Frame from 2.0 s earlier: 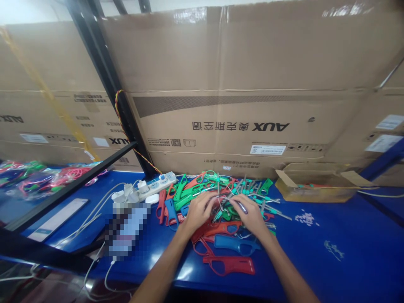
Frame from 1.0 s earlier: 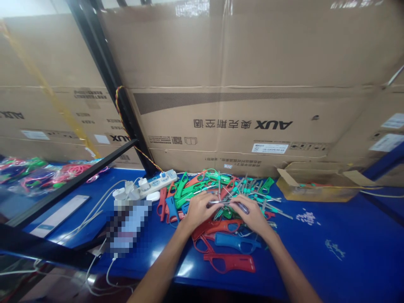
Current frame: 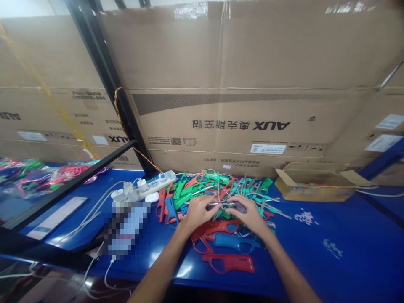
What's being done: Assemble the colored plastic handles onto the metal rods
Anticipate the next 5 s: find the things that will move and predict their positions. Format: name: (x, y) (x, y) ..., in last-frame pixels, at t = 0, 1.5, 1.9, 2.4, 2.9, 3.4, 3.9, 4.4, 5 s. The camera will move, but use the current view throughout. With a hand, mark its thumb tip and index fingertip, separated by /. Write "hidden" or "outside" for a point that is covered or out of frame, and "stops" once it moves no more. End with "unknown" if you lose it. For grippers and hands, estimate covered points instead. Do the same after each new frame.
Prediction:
purple-handled screwdriver: (237, 205) (236, 207) (238, 206) (249, 198) (246, 199) (244, 202) (243, 202) (248, 261) (244, 268)
metal rod with green collar and wires: (218, 198) (220, 204) (221, 200) (223, 194) (221, 195) (219, 199) (217, 199) (189, 258) (187, 257)
left hand: (221, 204)/(219, 205) (223, 206)/(225, 206) (223, 207)/(229, 203) (215, 198)/(222, 194) (215, 197)/(219, 195) (218, 202)/(222, 200) (216, 208)/(225, 203) (203, 258)/(215, 253) (207, 257)/(211, 253)
right hand: (226, 208)/(226, 203) (227, 205)/(224, 206) (227, 205)/(225, 204) (240, 194)/(237, 195) (235, 198)/(234, 196) (236, 198)/(233, 201) (235, 201)/(231, 205) (236, 257)/(232, 252) (231, 266)/(229, 264)

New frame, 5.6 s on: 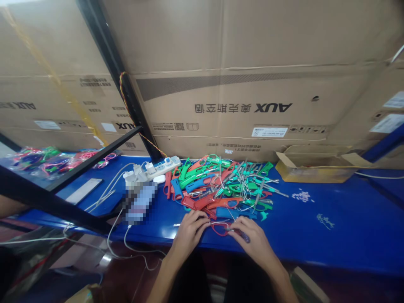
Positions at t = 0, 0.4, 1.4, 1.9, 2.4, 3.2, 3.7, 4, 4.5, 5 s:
left hand: (209, 223)/(212, 222) (211, 225)/(213, 224) (210, 223)/(212, 222) (211, 224)/(213, 224) (223, 222)/(222, 223) (221, 222)/(223, 225) (221, 223)/(224, 225) (217, 225)/(218, 226) (214, 224)/(217, 227) (212, 227)/(214, 226)

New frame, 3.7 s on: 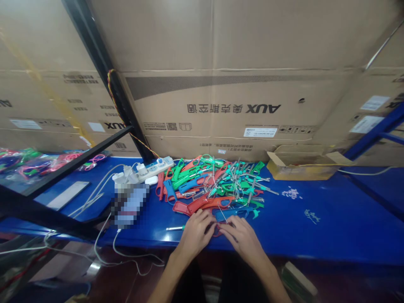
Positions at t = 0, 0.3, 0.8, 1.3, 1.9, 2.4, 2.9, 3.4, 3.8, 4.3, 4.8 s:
purple-handled screwdriver: (229, 230) (229, 229) (229, 229) (230, 231) (229, 231) (230, 231) (229, 231) (221, 227) (216, 219) (216, 214) (230, 235)
left hand: (214, 223)/(217, 225) (210, 225)/(211, 227) (208, 225)/(210, 227) (205, 228)/(207, 226) (205, 225)/(212, 226) (207, 227)/(212, 224) (209, 229)/(213, 225) (209, 230)/(212, 226) (209, 230)/(212, 225) (210, 231)/(211, 224) (206, 227)/(210, 226)
right hand: (222, 229)/(218, 228) (222, 229)/(218, 227) (222, 230)/(217, 227) (222, 230)/(218, 227) (222, 230)/(218, 227) (222, 229)/(217, 226) (223, 229)/(218, 227) (213, 223)/(212, 226) (207, 215)/(206, 218) (209, 210)/(207, 211) (221, 230)/(219, 230)

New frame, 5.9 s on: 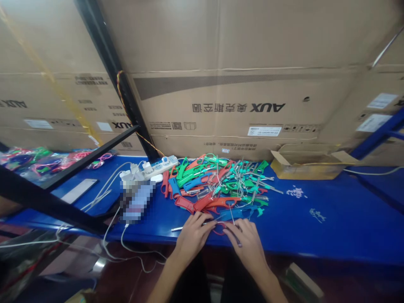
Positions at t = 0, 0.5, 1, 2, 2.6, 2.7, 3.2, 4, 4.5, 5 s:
purple-handled screwdriver: (237, 237) (235, 233) (234, 232) (232, 227) (231, 226) (231, 226) (231, 226) (234, 232) (235, 235) (237, 234)
metal rod with green collar and wires: (189, 227) (191, 220) (191, 222) (189, 223) (188, 225) (188, 225) (188, 226) (189, 223) (192, 220) (192, 221)
left hand: (214, 227)/(219, 223) (216, 228)/(219, 222) (218, 228)/(217, 222) (217, 228)/(216, 223) (217, 229)/(217, 223) (217, 229)/(217, 223) (217, 229)/(217, 222) (216, 225)/(215, 223) (202, 218)/(206, 219) (204, 219)/(205, 221)

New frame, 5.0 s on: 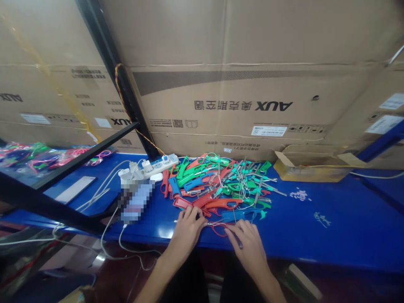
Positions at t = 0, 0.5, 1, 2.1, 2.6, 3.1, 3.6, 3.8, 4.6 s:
purple-handled screwdriver: (239, 238) (238, 239) (245, 239) (272, 174) (271, 173) (269, 174) (257, 180) (248, 183) (244, 180)
left hand: (204, 221)/(205, 223) (205, 221)/(210, 217) (213, 223)/(216, 217) (212, 175)/(210, 176) (222, 193)/(217, 193) (212, 173)/(212, 173) (220, 179)/(223, 173) (227, 186)/(232, 177) (228, 188)/(225, 185)
right hand: (228, 230)/(225, 228) (229, 230)/(224, 229) (239, 229)/(232, 221) (263, 169)/(262, 170) (261, 170)/(259, 172) (258, 171)/(256, 173) (249, 175)/(246, 173) (238, 181)/(234, 173) (237, 183)/(231, 182)

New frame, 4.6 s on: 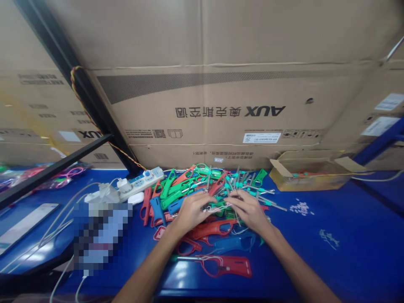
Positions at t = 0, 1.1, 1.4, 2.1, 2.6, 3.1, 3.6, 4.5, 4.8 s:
purple-handled screwdriver: (239, 199) (259, 189) (263, 209) (273, 263) (241, 289) (243, 290) (243, 286) (238, 278) (238, 278)
metal rod with green collar and wires: (183, 258) (183, 258) (183, 258) (183, 258) (166, 261) stops
small green plastic trigger piece: (210, 208) (203, 221) (196, 256) (214, 268) (214, 267) (214, 267) stops
left hand: (220, 210)/(217, 205) (198, 222)/(208, 212) (191, 261)/(197, 245) (209, 267)/(209, 267) (208, 264)/(210, 264) (210, 262)/(210, 266) (211, 260)/(211, 265) (212, 260)/(211, 262) (213, 260)/(212, 261)
right hand: (230, 203)/(223, 201) (254, 185)/(248, 176) (256, 188)/(243, 183) (257, 234)/(252, 239) (226, 277)/(224, 275) (228, 278)/(224, 277) (230, 271)/(224, 274) (235, 269)/(225, 275) (234, 269)/(224, 276)

